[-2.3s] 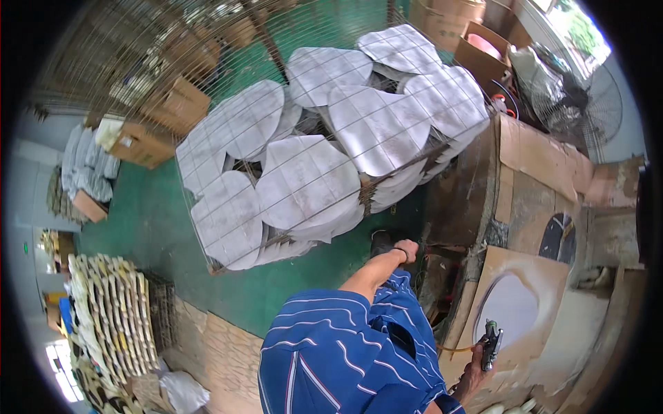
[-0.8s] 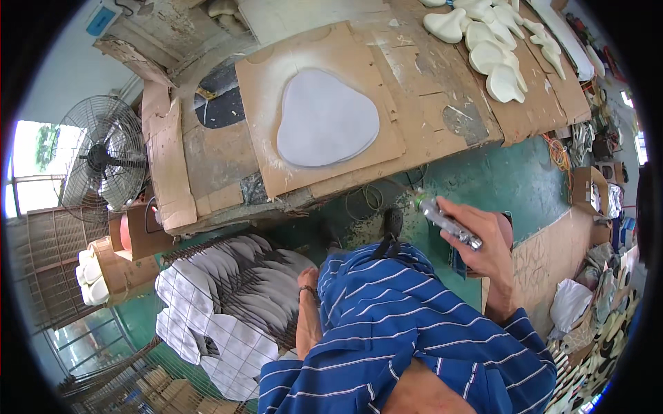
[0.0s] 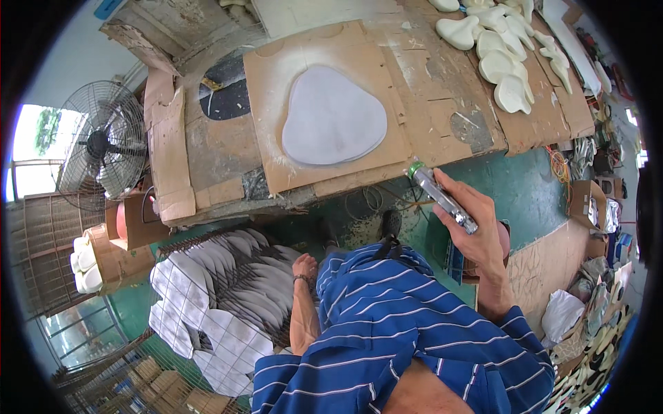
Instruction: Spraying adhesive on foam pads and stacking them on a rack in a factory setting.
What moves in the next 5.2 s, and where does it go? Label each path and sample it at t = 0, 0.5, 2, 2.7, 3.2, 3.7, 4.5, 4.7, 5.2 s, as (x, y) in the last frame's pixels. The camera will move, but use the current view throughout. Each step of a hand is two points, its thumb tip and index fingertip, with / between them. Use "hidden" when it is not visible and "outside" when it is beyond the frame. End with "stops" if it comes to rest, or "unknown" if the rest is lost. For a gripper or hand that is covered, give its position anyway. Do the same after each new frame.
metal spray gun with green collar: (441, 197) (466, 202) (483, 244) (477, 228) (413, 210) (305, 238) (310, 235) (359, 222) (329, 230)
white saddle-shaped pad: (330, 117) (330, 117) (333, 118) (333, 98) (169, 265) (128, 323) (168, 330) (172, 331) (175, 329)
left hand: (309, 255)/(307, 253) (312, 266)/(315, 267) (304, 160)/(295, 156) (292, 116)/(293, 104) (176, 271)/(157, 244) (132, 340)/(120, 328) (183, 329)/(188, 337) (189, 325)/(196, 331) (202, 340)/(207, 342)
right hand: (439, 213)/(437, 172) (464, 217)/(465, 177) (478, 258)/(486, 223) (470, 238)/(474, 209) (414, 225)/(407, 205) (316, 249)/(293, 231) (318, 245)/(297, 225) (365, 237)/(347, 211) (338, 242)/(318, 221)

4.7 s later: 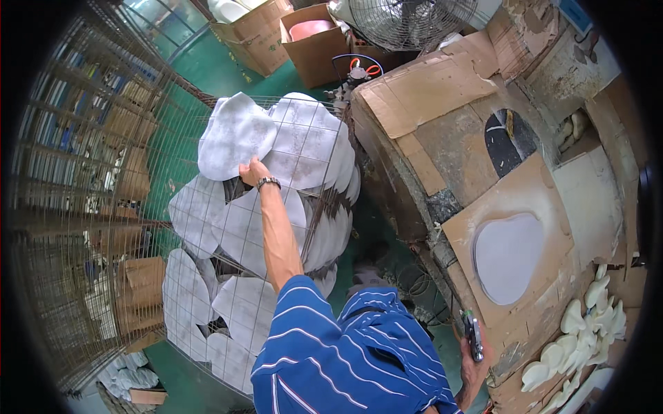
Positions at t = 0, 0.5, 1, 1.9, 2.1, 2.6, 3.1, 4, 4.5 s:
metal spray gun with green collar: (472, 334) (458, 313) (450, 287) (442, 276) (446, 291) (479, 363) (491, 398) (484, 404) (501, 380)
white saddle-shaped pad: (236, 137) (238, 138) (222, 132) (223, 131) (229, 130) stops
left hand: (252, 155)/(244, 163) (235, 172)/(235, 179) (197, 128)/(199, 124) (207, 157)/(202, 165) (248, 144)/(242, 138) outside (391, 264)/(398, 261) (364, 264)/(368, 259) (360, 268)/(363, 264)
right hand: (463, 343)/(477, 322) (450, 323)/(460, 300) (445, 298)/(452, 273) (437, 288)/(444, 264) (440, 300)/(451, 277) (470, 366)/(489, 352) (480, 400)/(506, 392) (473, 405)/(497, 396) (491, 381)/(516, 372)

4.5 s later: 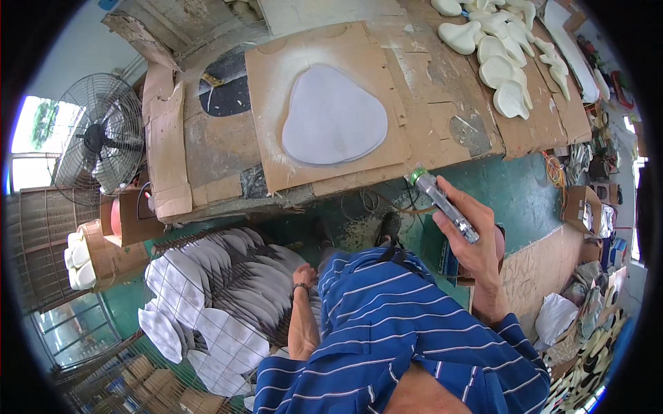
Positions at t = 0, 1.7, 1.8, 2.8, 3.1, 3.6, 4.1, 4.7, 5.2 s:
metal spray gun with green collar: (442, 205) (473, 223) (476, 222) (481, 246) (483, 242) (475, 249) (449, 233) (323, 241) (304, 245)
white saddle-shaped pad: (331, 117) (331, 117) (331, 117) (335, 118) (334, 116) (336, 97) (153, 195) (189, 389) (217, 378)
left hand: (308, 268)/(308, 262) (310, 257)/(311, 251) (310, 257)/(311, 250) (303, 159)/(294, 156) (297, 153)/(292, 155) (302, 114)/(302, 101) (175, 243)/(153, 197) (194, 400)/(181, 400) (235, 382)/(237, 378)
right hand: (439, 218)/(441, 179) (466, 239)/(471, 201) (469, 236)/(476, 198) (478, 256)/(489, 223) (476, 254)/(489, 218) (467, 256)/(479, 229) (446, 248)/(440, 219) (333, 251)/(307, 235) (309, 254)/(289, 238)

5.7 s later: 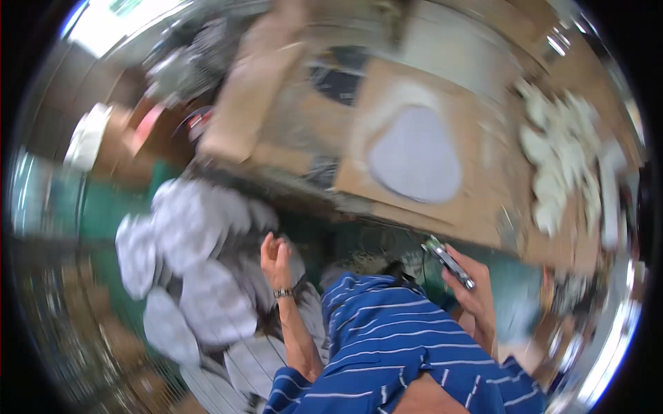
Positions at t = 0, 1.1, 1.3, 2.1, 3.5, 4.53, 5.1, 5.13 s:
metal spray gun with green collar: (449, 263) (501, 287) (511, 289) (508, 266) (512, 293) (495, 317) (515, 299) (516, 299)
left hand: (282, 246)/(272, 235) (313, 271)/(314, 266) (314, 268)/(314, 264) (317, 269)/(315, 265) (354, 205)/(353, 199) (372, 176)/(367, 168) stops
right hand: (448, 277)/(450, 248) (492, 298)/(506, 272) (503, 296)/(519, 272) (500, 270)/(515, 248) (504, 306)/(521, 275) (496, 324)/(510, 297) (511, 313)/(522, 282) (512, 313)/(522, 282)

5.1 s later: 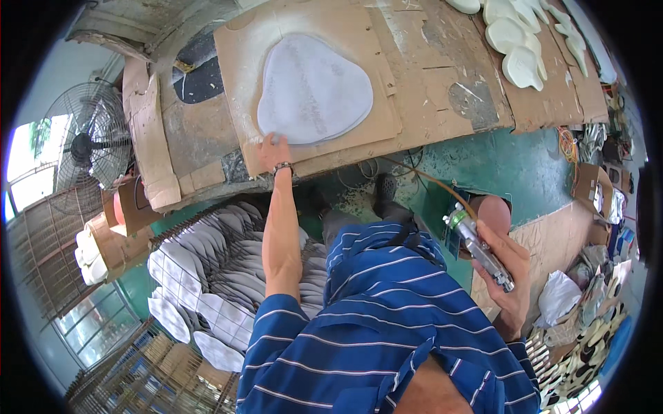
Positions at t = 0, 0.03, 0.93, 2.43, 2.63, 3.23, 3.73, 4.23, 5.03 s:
metal spray gun with green collar: (479, 248) (482, 246) (460, 231) (305, 265) (331, 242) (475, 222) (450, 219) (461, 224) (422, 201)
white saddle-shaped pad: (312, 90) (312, 90) (211, 105) (276, 389) (270, 385) stops
left hand: (278, 141)/(272, 136) (280, 140)/(272, 135) (172, 166)/(159, 118) (282, 375)/(296, 383) (243, 318)/(237, 324) (324, 272)/(326, 271) (297, 233)/(297, 227) (307, 243)/(305, 239) (301, 231)/(300, 227)
right hand: (479, 268)/(484, 219) (481, 265)/(485, 218) (458, 244)/(454, 211) (316, 275)/(298, 260) (340, 256)/(334, 240) (463, 237)/(472, 199) (444, 232)/(452, 192) (451, 238)/(459, 198) (416, 214)/(418, 171)

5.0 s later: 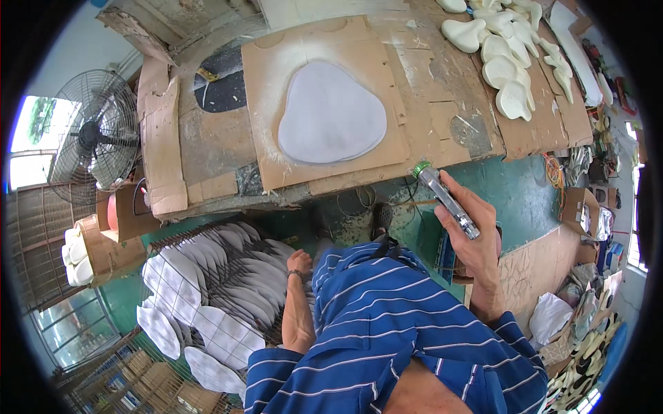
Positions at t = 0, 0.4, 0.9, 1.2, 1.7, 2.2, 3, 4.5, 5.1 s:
metal spray gun with green collar: (446, 200) (457, 201) (465, 214) (457, 227) (462, 233) (478, 243) (464, 225) (331, 320) (396, 264)
white saddle-shaped pad: (329, 114) (329, 114) (329, 114) (329, 114) (329, 114) (333, 114) (273, 67) outside outside
left hand: (304, 252)/(303, 248) (306, 259)/(305, 256) (304, 249)/(304, 244) (306, 251)/(306, 247) (298, 183)/(294, 178) (299, 157)/(290, 151) (211, 164)/(193, 121) outside/(328, 413) (284, 374)/(278, 381)
right hand: (440, 212)/(444, 175) (448, 212)/(455, 175) (458, 225)/(463, 187) (454, 240)/(453, 199) (459, 249)/(461, 211) (472, 256)/(480, 220) (460, 237)/(456, 208) (340, 325)/(319, 318) (408, 272)/(386, 256)

